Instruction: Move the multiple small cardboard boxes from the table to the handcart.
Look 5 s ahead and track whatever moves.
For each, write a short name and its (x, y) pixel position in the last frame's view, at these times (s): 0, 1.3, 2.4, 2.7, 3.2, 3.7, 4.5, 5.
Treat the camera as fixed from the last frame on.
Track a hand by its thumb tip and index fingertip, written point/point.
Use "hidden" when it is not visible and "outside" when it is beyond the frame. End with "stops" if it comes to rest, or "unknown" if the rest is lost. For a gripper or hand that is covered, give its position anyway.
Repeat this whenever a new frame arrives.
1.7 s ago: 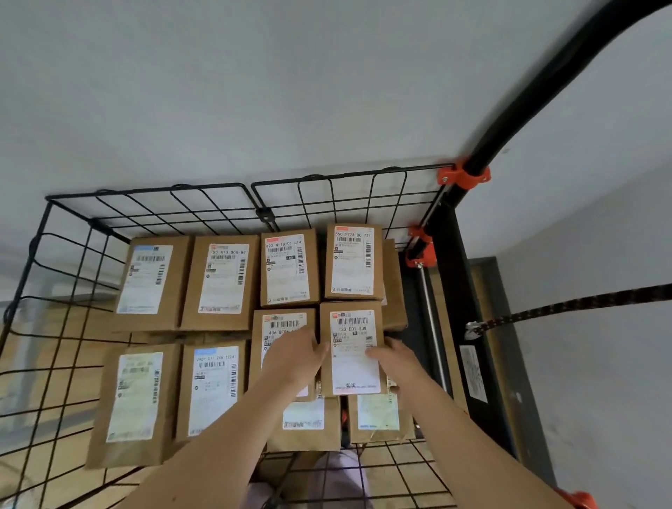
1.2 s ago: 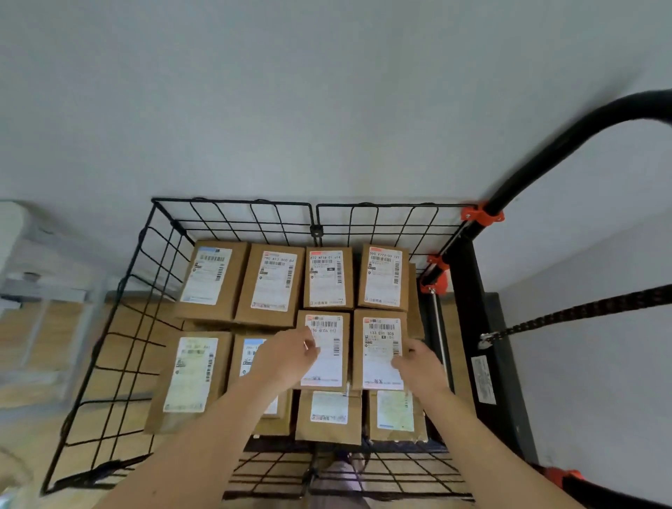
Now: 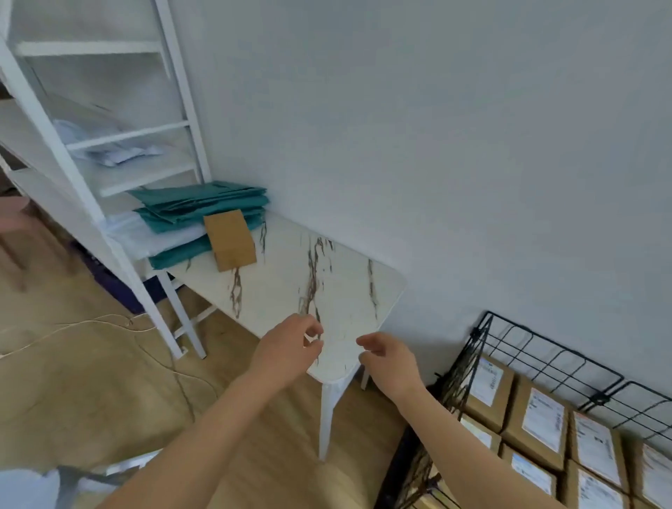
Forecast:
small cardboard box with blue-marked label: (230, 239) (197, 199) (239, 187) (249, 171) (285, 170) (295, 195) (399, 305) (588, 460)
left hand: (321, 334)/(324, 327) (200, 198)/(206, 192) (251, 187)/(251, 188) (261, 170)/(275, 189) (294, 167)/(299, 188) (308, 193)/(310, 219) (411, 277)/(415, 295) (570, 390)/(567, 416)
right hand: (364, 353)/(355, 338) (212, 226)/(228, 211) (267, 199)/(273, 215) (287, 184)/(285, 199) (335, 188)/(330, 196) (337, 214)/(336, 225) (472, 338)/(453, 350) outside/(639, 508)

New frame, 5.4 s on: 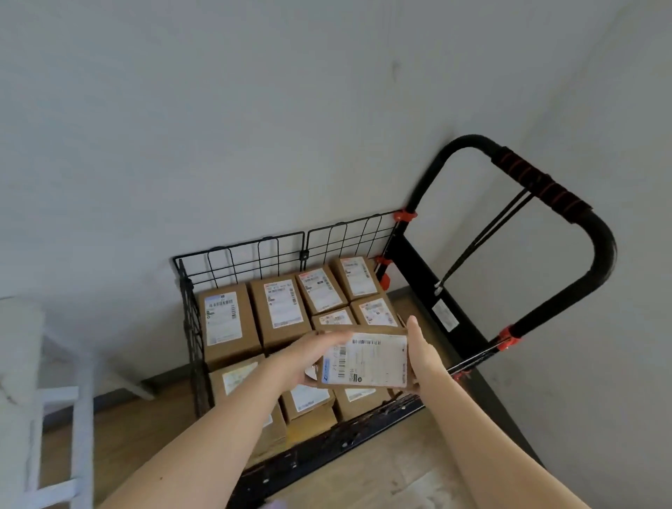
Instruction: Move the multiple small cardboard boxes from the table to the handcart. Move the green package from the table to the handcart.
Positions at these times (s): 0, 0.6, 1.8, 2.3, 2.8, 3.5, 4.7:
small cardboard box with blue-marked label: (363, 358) (390, 364) (375, 367) (376, 378) (376, 378) hidden hidden
left hand: (351, 331)/(351, 342) (372, 367)/(365, 372) (343, 363)/(340, 368) (302, 359)/(296, 355) (100, 496)/(94, 463) unknown
right hand: (409, 317)/(392, 348) (396, 338)/(406, 360) (386, 355)/(389, 361) (360, 343)/(354, 337) (180, 436)/(171, 422) outside outside

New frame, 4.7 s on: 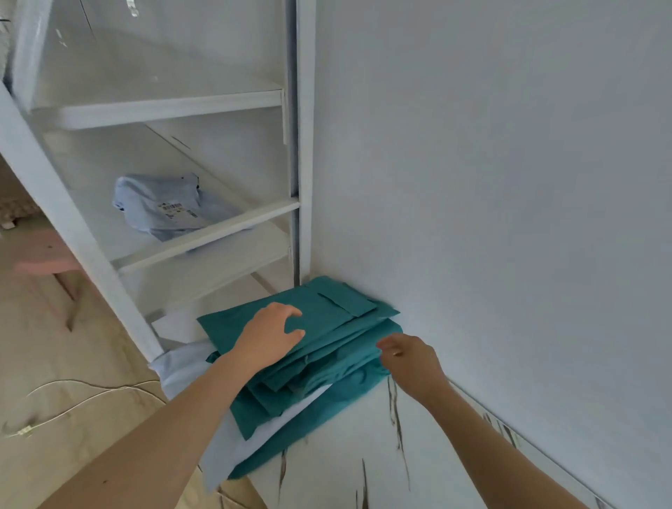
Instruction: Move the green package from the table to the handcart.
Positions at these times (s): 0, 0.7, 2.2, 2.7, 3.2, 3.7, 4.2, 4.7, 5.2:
green mailer package: (299, 315) (315, 348) (505, 461) (597, 480) outside outside outside outside hidden
green mailer package: hidden hidden (479, 462) outside outside outside outside outside hidden
green mailer package: hidden hidden (434, 425) (451, 434) (448, 414) stops
left hand: (304, 327)/(302, 308) (312, 339)/(297, 319) (433, 426)/(421, 404) (489, 430)/(483, 410) (600, 507)/(572, 496) (586, 508)/(586, 494) (553, 503)/(547, 488) outside outside
right hand: (388, 353)/(374, 342) (351, 335)/(346, 330) (517, 441)/(504, 461) outside outside outside outside outside unknown

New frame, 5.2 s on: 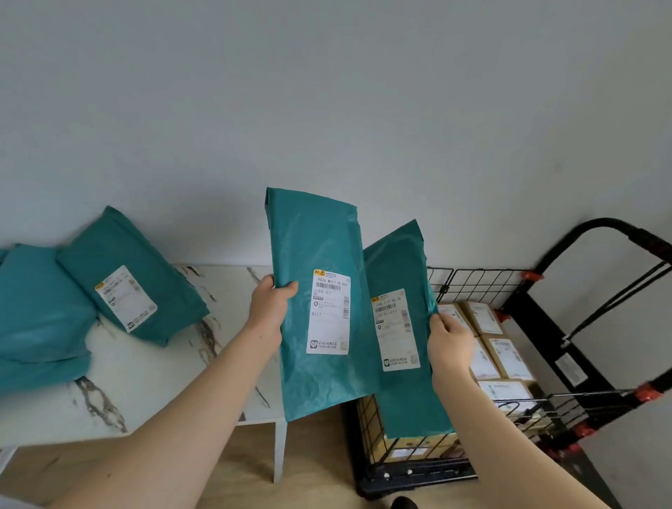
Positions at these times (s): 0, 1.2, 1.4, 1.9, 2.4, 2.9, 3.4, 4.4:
green mailer package: (404, 331) (466, 334) (465, 336) (475, 324) (394, 302) stops
green mailer package: (320, 304) (415, 352) (418, 352) (427, 343) (403, 337) stops
green mailer package: (131, 278) (131, 278) (131, 278) (131, 278) (131, 278) (131, 278) (131, 278) (142, 288)
green mailer package: (37, 310) (37, 310) (37, 310) (37, 310) (37, 310) (37, 310) (37, 310) (49, 331)
left hand: (296, 284)/(295, 278) (408, 328)/(398, 323) (414, 331)/(401, 320) (421, 320)/(410, 309) (394, 303)/(392, 291) (256, 346)/(256, 328) (119, 358)/(120, 338) (25, 305)/outside
right hand: (441, 316)/(427, 329) (471, 326)/(469, 326) (464, 337)/(466, 329) (464, 322)/(457, 310) (423, 309)/(414, 296) (309, 337)/(297, 328) (199, 320)/(184, 318) (159, 278)/(162, 270)

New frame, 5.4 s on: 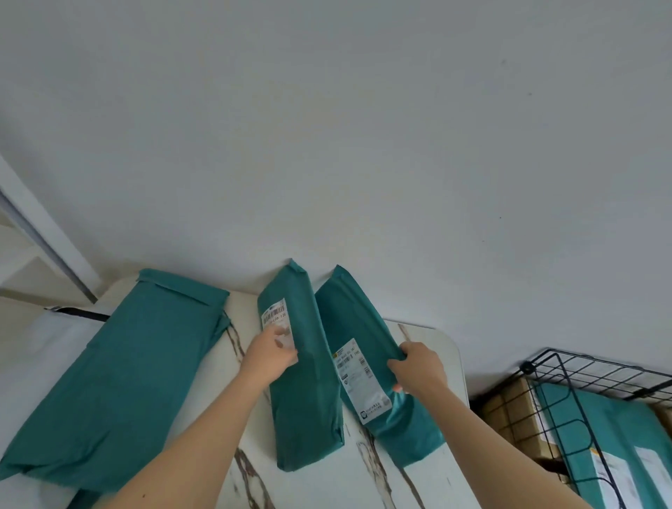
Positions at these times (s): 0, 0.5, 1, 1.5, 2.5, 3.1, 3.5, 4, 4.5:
green mailer package: (376, 367) (375, 352) (364, 343) (365, 337) outside outside outside outside outside
green mailer package: (300, 365) (329, 367) (336, 368) (332, 368) (433, 441) outside outside (668, 488) (647, 489)
left hand: (297, 350)/(286, 329) (306, 357)/(287, 368) (314, 347)/(304, 355) (306, 342)/(296, 347) (437, 411)/(425, 392) outside/(649, 494) outside outside/(651, 430) (644, 450)/(620, 438)
right hand: (398, 363)/(392, 364) (391, 370)/(392, 376) (382, 371)/(380, 377) (379, 366)/(381, 377) outside/(611, 492) outside outside outside outside

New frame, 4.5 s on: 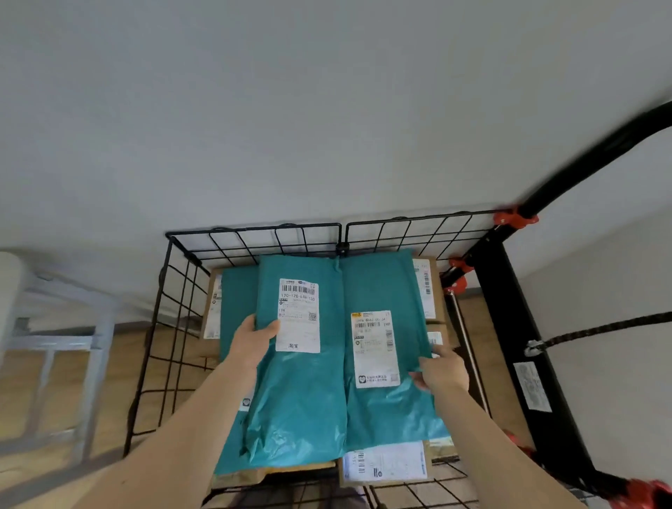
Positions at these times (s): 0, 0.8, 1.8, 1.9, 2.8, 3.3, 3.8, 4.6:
green mailer package: (388, 349) (387, 347) outside outside hidden hidden hidden hidden
green mailer package: (299, 360) (300, 361) (188, 500) (188, 500) hidden hidden hidden hidden
left hand: (279, 325)/(273, 315) (298, 359)/(291, 309) outside outside outside outside outside outside
right hand: (426, 362)/(427, 343) (393, 365)/(387, 329) outside outside outside outside outside outside

